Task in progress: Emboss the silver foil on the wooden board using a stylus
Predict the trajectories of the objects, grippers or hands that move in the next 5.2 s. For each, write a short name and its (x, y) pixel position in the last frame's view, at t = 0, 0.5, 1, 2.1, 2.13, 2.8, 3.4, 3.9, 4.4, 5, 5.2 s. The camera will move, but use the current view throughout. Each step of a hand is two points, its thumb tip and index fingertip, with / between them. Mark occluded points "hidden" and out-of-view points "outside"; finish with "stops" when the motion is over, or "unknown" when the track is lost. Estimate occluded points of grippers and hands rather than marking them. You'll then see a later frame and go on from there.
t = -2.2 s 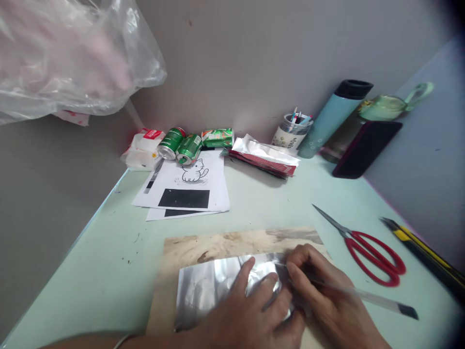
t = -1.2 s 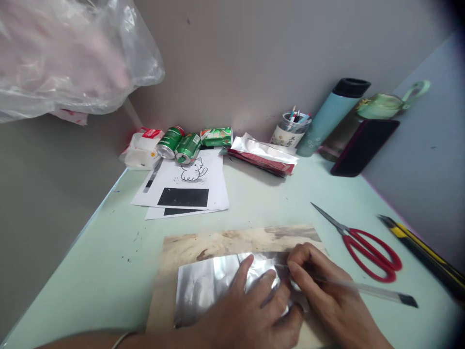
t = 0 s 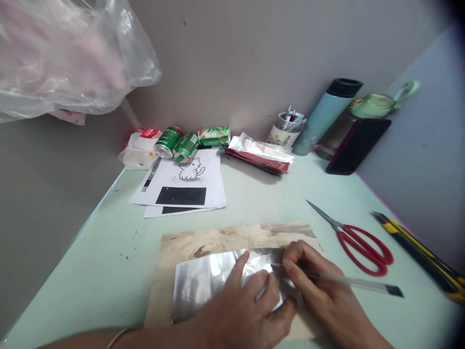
clear pen stylus with black end: (340, 279) (334, 283) (336, 285) (336, 284) (336, 284) (340, 282) (338, 285) (344, 291) (338, 287) stops
left hand: (289, 335)/(292, 298) (290, 343)/(292, 297) (272, 346)/(279, 293) outside/(281, 290) stops
right hand: (284, 256)/(294, 275) (282, 260)/(294, 280) (284, 261)/(295, 280) (283, 261)/(295, 281) (283, 261)/(296, 280) (288, 262)/(299, 283) (287, 262)/(300, 283) (289, 265)/(299, 285) (284, 264)/(292, 281) stops

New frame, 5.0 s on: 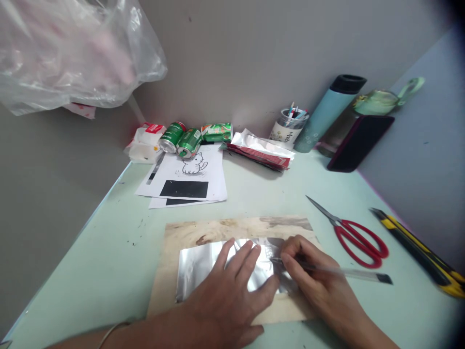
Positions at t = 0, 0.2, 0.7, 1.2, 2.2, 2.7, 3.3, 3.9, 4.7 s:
clear pen stylus with black end: (332, 270) (330, 272) (333, 266) (327, 264) stops
right hand: (282, 253)/(293, 270) (281, 252)/(290, 269) (285, 249)/(297, 269) (278, 245)/(284, 258) (275, 242)/(284, 259) (276, 242)/(285, 259) (277, 243)/(286, 261) (278, 244)/(289, 262) (278, 248)/(289, 265)

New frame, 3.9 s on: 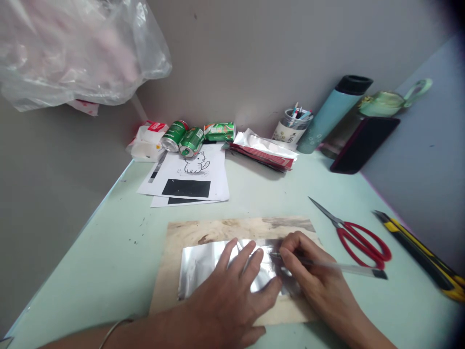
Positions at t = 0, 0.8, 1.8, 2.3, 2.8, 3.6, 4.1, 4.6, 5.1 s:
clear pen stylus with black end: (330, 266) (329, 267) (329, 267) (329, 270) (330, 271) (341, 277) (328, 266) stops
right hand: (281, 245)/(292, 264) (281, 249)/(291, 266) (281, 251)/(291, 268) (282, 253)/(292, 271) (281, 252)/(291, 270) (286, 248)/(291, 264) (282, 247)/(285, 260) stops

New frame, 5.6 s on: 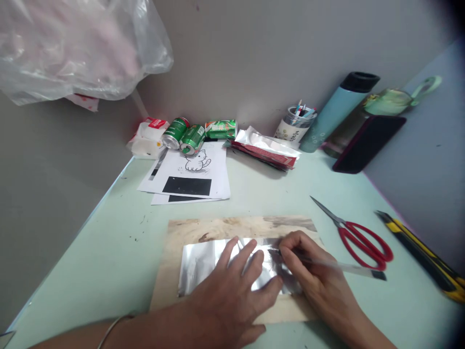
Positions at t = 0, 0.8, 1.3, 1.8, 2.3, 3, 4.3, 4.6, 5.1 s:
clear pen stylus with black end: (328, 264) (329, 264) (328, 267) (329, 266) (330, 265) (329, 269) (348, 290) (340, 282) (332, 268)
right hand: (282, 246)/(287, 260) (283, 248)/(289, 264) (281, 249)/(288, 264) (282, 249)/(288, 265) (282, 249)/(290, 266) (283, 253)/(291, 270) (290, 253)/(291, 266) (285, 253)/(280, 256) (285, 248)/(285, 260)

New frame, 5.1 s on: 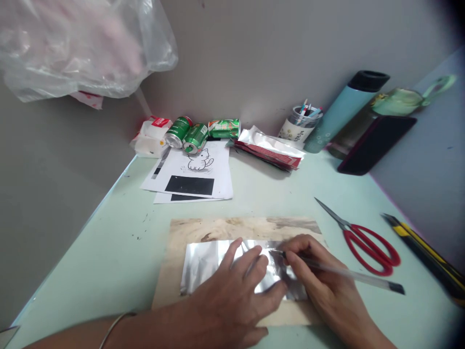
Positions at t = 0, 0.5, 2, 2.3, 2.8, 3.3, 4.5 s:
right hand: (289, 250)/(289, 262) (286, 250)/(287, 264) (285, 253)/(290, 268) (287, 251)/(293, 267) (285, 252)/(290, 268) (286, 252)/(292, 268) (286, 254)/(294, 271)

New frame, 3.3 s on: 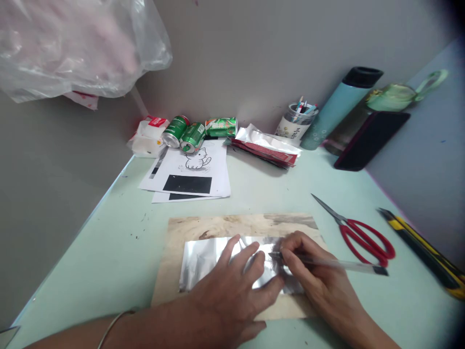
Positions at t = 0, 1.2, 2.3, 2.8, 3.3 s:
clear pen stylus with black end: (329, 263) (329, 263) (337, 253) (347, 241) (303, 232)
left hand: (266, 326)/(283, 277) (266, 326)/(282, 278) (267, 326)/(281, 279) (266, 328)/(280, 274) (259, 279)/(271, 266)
right hand: (283, 247)/(288, 262) (282, 249)/(290, 265) (296, 239)/(299, 255) (315, 223)/(313, 230) (309, 225)/(312, 225)

